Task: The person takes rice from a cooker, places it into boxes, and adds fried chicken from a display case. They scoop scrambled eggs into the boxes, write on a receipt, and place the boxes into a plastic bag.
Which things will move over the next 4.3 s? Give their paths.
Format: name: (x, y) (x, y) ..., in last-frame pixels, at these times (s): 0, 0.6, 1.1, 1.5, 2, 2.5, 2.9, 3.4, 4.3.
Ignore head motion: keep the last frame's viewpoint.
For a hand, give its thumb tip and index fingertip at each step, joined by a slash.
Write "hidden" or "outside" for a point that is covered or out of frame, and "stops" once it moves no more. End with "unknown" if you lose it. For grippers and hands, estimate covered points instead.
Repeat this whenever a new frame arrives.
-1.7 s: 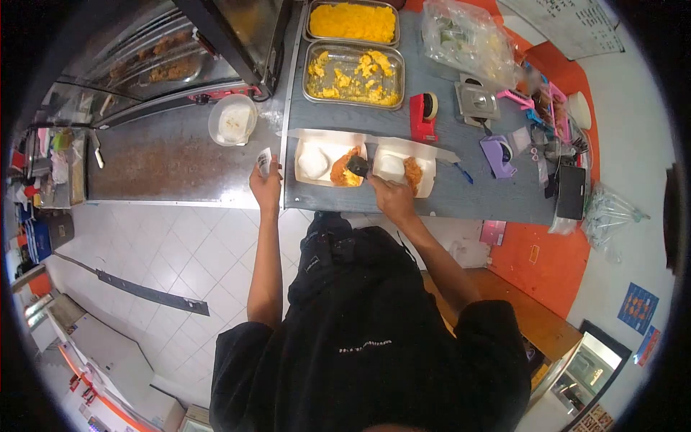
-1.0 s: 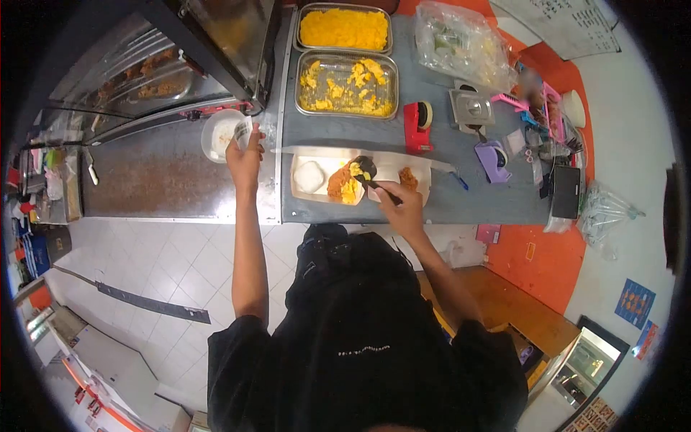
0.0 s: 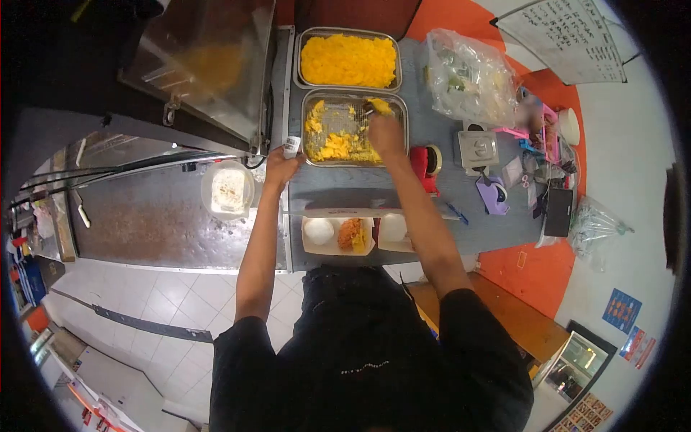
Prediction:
black serving scoop: (369, 110) (347, 145) (327, 144) (328, 117) (329, 140) (370, 132) (458, 232) (434, 244) (422, 239)
white paper receipt: (292, 148) (291, 150) (291, 152) (292, 149) (291, 149) (287, 148) (280, 149) (271, 168) (294, 202)
left hand: (305, 158)/(302, 157) (308, 156)/(304, 152) (309, 155)/(305, 154) (310, 152)/(307, 147) (311, 149)/(307, 144) (304, 150)/(302, 144) (296, 152)/(294, 147) (290, 165)/(288, 154) (313, 197)/(310, 182)
right hand: (371, 129)/(368, 125) (348, 167)/(348, 164) (341, 142)/(337, 139) (338, 133)/(334, 124) (344, 132)/(339, 133) (391, 136)/(381, 132) (473, 240)/(466, 233) (445, 255)/(441, 248) (424, 263)/(424, 249)

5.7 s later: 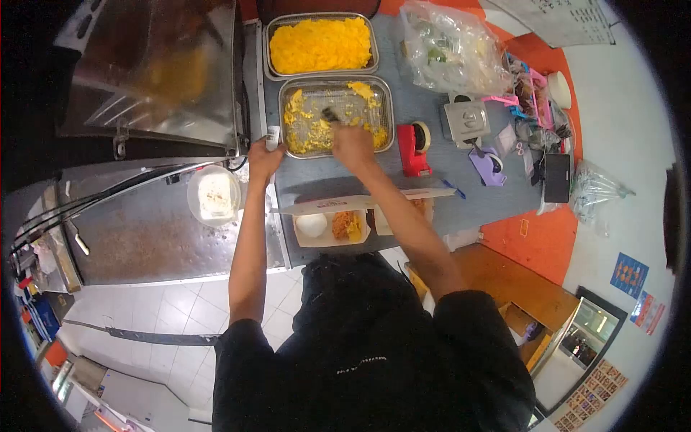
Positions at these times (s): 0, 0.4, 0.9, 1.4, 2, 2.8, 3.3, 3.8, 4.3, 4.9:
black serving scoop: (331, 117) (345, 92) (299, 115) (303, 124) (300, 139) (381, 227) (351, 220) (351, 220) (373, 146) (315, 110)
white paper receipt: (272, 138) (274, 143) (273, 141) (272, 140) (268, 147) (249, 223) (270, 237) (277, 233) (273, 225) (263, 280)
paper meal box with rice and large chicken piece: (330, 226) (330, 226) (330, 226) (330, 226) (330, 226) (330, 226) (330, 226) (324, 219) (323, 216) (317, 259)
left hand: (283, 148)/(279, 146) (285, 147)/(278, 141) (285, 146)/(281, 142) (284, 143)/(280, 140) (285, 151)/(281, 141) (264, 218)/(262, 206) (277, 232)/(274, 225) (288, 227)/(288, 232) (286, 223)/(286, 223) (239, 270)/(264, 240)
right hand: (336, 139)/(338, 135) (332, 110)/(335, 107) (308, 138)/(306, 134) (321, 143)/(305, 133) (309, 149)/(303, 141) (409, 242)/(400, 235) (375, 246)/(363, 235) (373, 243)/(364, 234) (392, 177)/(388, 166) (368, 236)/(369, 233)

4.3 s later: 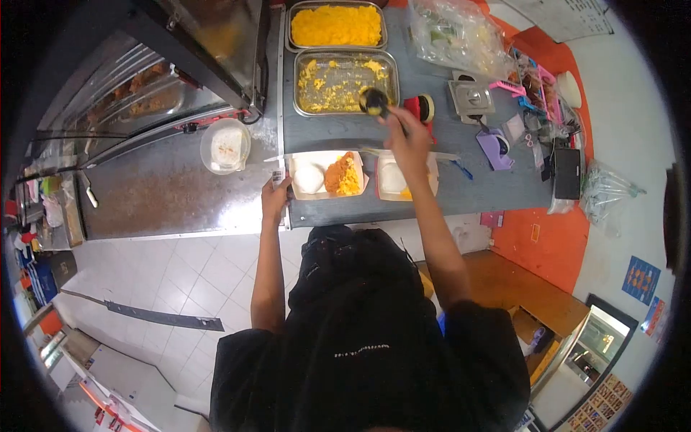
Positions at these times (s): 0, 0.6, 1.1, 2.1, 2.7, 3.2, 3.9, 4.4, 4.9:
black serving scoop: (377, 105) (328, 79) stops
white paper receipt: (278, 178) (252, 192) (250, 189) (241, 189) (252, 179) (343, 166) (453, 177) (447, 169) (400, 196)
paper meal box with rice and large chicken piece: (327, 175) (309, 177) (309, 177) (314, 177) (321, 173) (338, 170) (327, 177) stops
green vegetable garnish: hidden hidden hidden hidden hidden hidden hidden (440, 19) (434, 174)
left hand: (290, 177)/(290, 179) (232, 176)/(261, 155) (227, 172)/(258, 147) (222, 174)/(249, 150) (234, 164)/(261, 141) (324, 150)/(334, 128) (445, 165)/(435, 151) (443, 157)/(431, 144) (393, 182)/(391, 164)
right hand: (390, 119)/(387, 111) (369, 196)/(371, 195) (362, 179)/(363, 173) (355, 174)/(359, 179) (355, 161)/(359, 167) (368, 187)/(369, 184) (438, 27)/(438, 27) (439, 15)/(437, 10) (442, 174)/(440, 167)

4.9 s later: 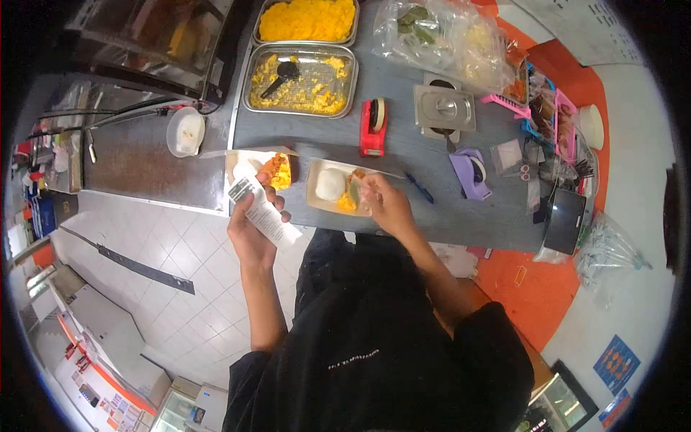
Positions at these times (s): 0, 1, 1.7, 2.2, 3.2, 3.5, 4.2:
white paper receipt: (262, 212) (445, 191) (497, 185) (482, 194) (475, 207) (482, 204) (393, 264)
clear sachet of red sauce: hidden hidden hidden hidden (566, 135) (563, 137) (371, 209)
left hand: (250, 197)/(266, 175) (447, 175)/(441, 160) (501, 172)/(489, 160) (485, 180)/(475, 167) (477, 195)/(469, 180) (486, 191)/(475, 176) (397, 254)/(391, 239)
right hand: (366, 192)/(368, 184) (566, 141)/(568, 140) (564, 131)/(566, 133) (569, 128)/(571, 128) (569, 131)/(571, 136) (563, 129)/(566, 135) (401, 218)/(396, 212)

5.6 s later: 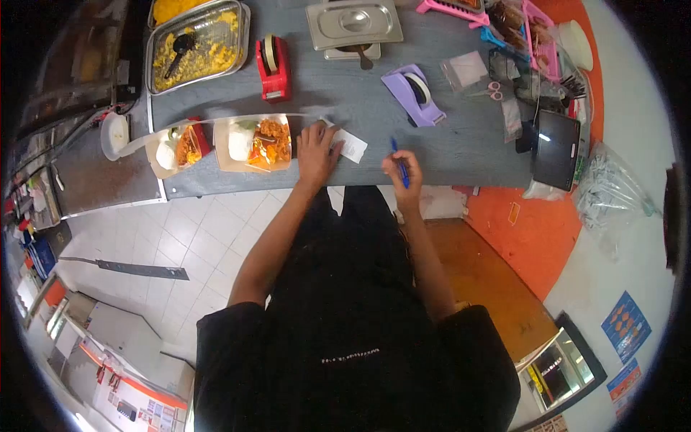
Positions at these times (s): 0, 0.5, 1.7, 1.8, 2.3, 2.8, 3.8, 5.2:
white paper receipt: (349, 145) (348, 122) stops
paper meal box with rice and small chicken piece: (254, 143) (254, 143) (254, 143) (254, 143) (254, 143) (257, 145) (265, 145) (277, 141)
blue pen: (401, 164) (370, 148) (373, 156) (370, 153) (435, 141) (457, 133) stops
left hand: (340, 144)/(336, 128) (349, 141)/(346, 116) (346, 152)/(344, 114) (346, 153)/(345, 115) (346, 153)/(347, 119) (216, 130)/(212, 110) (253, 162)/(231, 139) (260, 174)/(258, 144)
right hand: (396, 160)/(392, 153) (367, 148)/(365, 142) (365, 154)/(366, 148) (363, 152)/(363, 147) (431, 150)/(440, 140) (287, 144)/(300, 137) (287, 145)/(291, 117) (319, 173)/(325, 152)

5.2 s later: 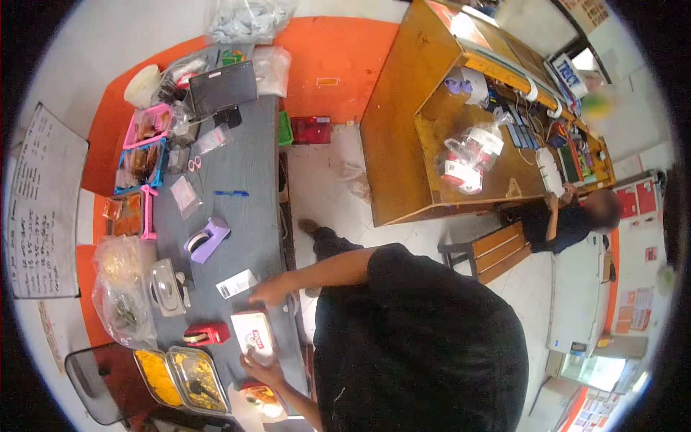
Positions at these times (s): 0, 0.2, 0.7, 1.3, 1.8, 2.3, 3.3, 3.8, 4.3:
clear plastic bag with packed order and receipt: (483, 143) (483, 143) (483, 143) (483, 143) (483, 143) (480, 138) (485, 160) (485, 154) (560, 92)
left hand: (273, 349)/(249, 350) (276, 347)/(254, 351) (305, 310)/(293, 311) (372, 266)/(363, 262) (381, 240)/(372, 235) (370, 287)/(363, 288) (384, 284)/(378, 282) (368, 282)/(364, 275) (361, 277)/(357, 273)
right hand: (268, 308)/(253, 304) (286, 278)/(278, 273) (453, 188)/(453, 186) (480, 205)/(480, 201) (501, 186)/(499, 183) (486, 127)/(498, 123) (503, 150)/(508, 148) (508, 140)/(506, 144) (585, 59)/(582, 60)

